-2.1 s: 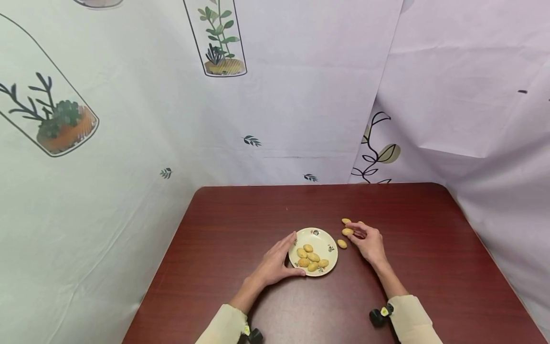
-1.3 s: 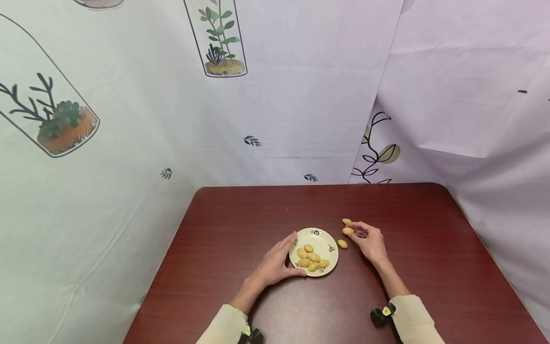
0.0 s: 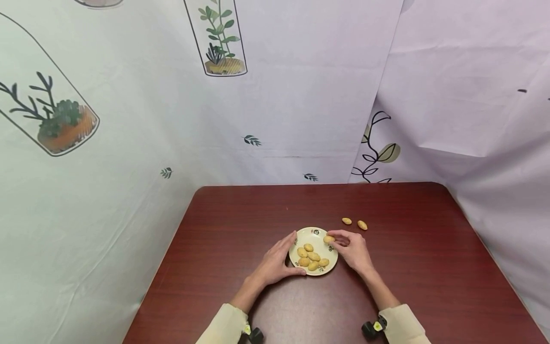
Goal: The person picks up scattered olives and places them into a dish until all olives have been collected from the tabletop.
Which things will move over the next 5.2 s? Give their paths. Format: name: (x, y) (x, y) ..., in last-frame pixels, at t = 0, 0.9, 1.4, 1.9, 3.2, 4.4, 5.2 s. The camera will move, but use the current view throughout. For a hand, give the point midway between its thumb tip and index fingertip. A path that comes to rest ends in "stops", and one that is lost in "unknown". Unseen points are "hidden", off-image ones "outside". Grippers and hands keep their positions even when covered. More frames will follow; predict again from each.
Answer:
yellow olive: (329, 240) (320, 248) stops
right hand: (325, 241) (315, 249) (313, 251) (315, 249) (341, 239) stops

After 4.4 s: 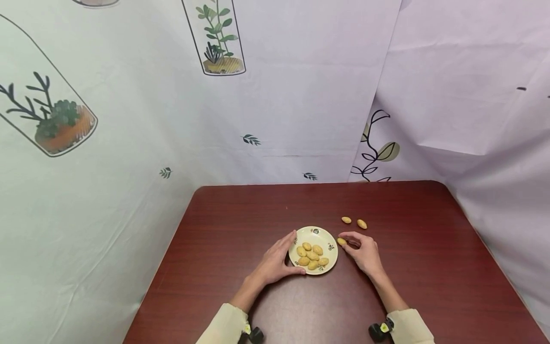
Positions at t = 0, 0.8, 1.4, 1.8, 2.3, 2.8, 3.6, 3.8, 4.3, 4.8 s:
yellow olive: (341, 242) (343, 240) (340, 237) (334, 235) (322, 237) (315, 240) stops
right hand: (338, 243) (340, 241) (336, 238) (330, 236) (318, 238) (310, 241) (310, 241) (312, 240) (325, 230) (353, 219)

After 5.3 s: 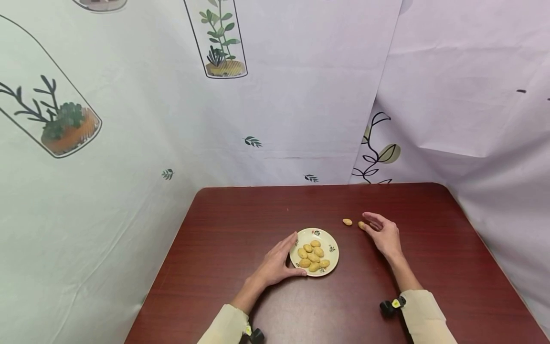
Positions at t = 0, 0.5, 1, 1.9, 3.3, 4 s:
yellow olive: (363, 226) (363, 225) (363, 225) (365, 224) (331, 243) (329, 252)
right hand: (362, 221) (361, 224) (362, 224) (364, 223) (328, 245) (324, 254)

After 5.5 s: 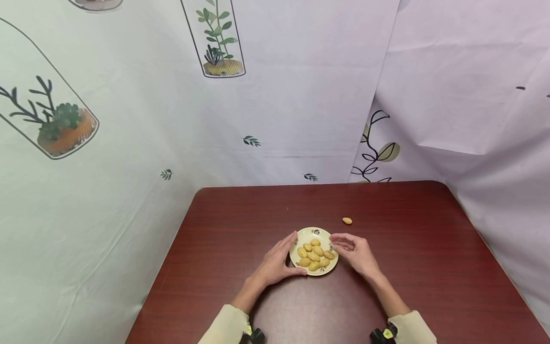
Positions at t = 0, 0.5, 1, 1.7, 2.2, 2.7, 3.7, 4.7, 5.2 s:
yellow olive: (347, 221) (347, 221) (347, 221) (347, 221) (347, 220) (347, 220) (342, 223) (319, 231) (308, 237)
right hand: (329, 245) (336, 233) (345, 221) (346, 216) (345, 219) (345, 219) (340, 222) (315, 233) (303, 238)

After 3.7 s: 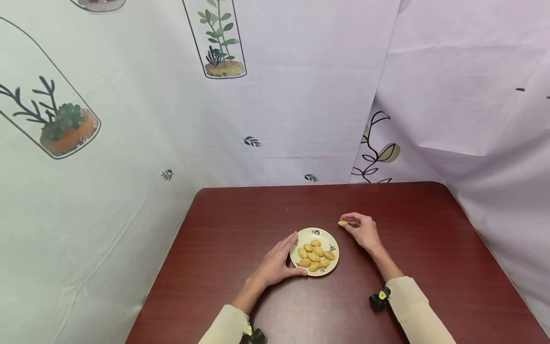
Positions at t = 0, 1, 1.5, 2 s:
yellow olive: (343, 224) (319, 231) (308, 237) (307, 239)
right hand: (340, 223) (316, 233) (304, 239) (302, 241)

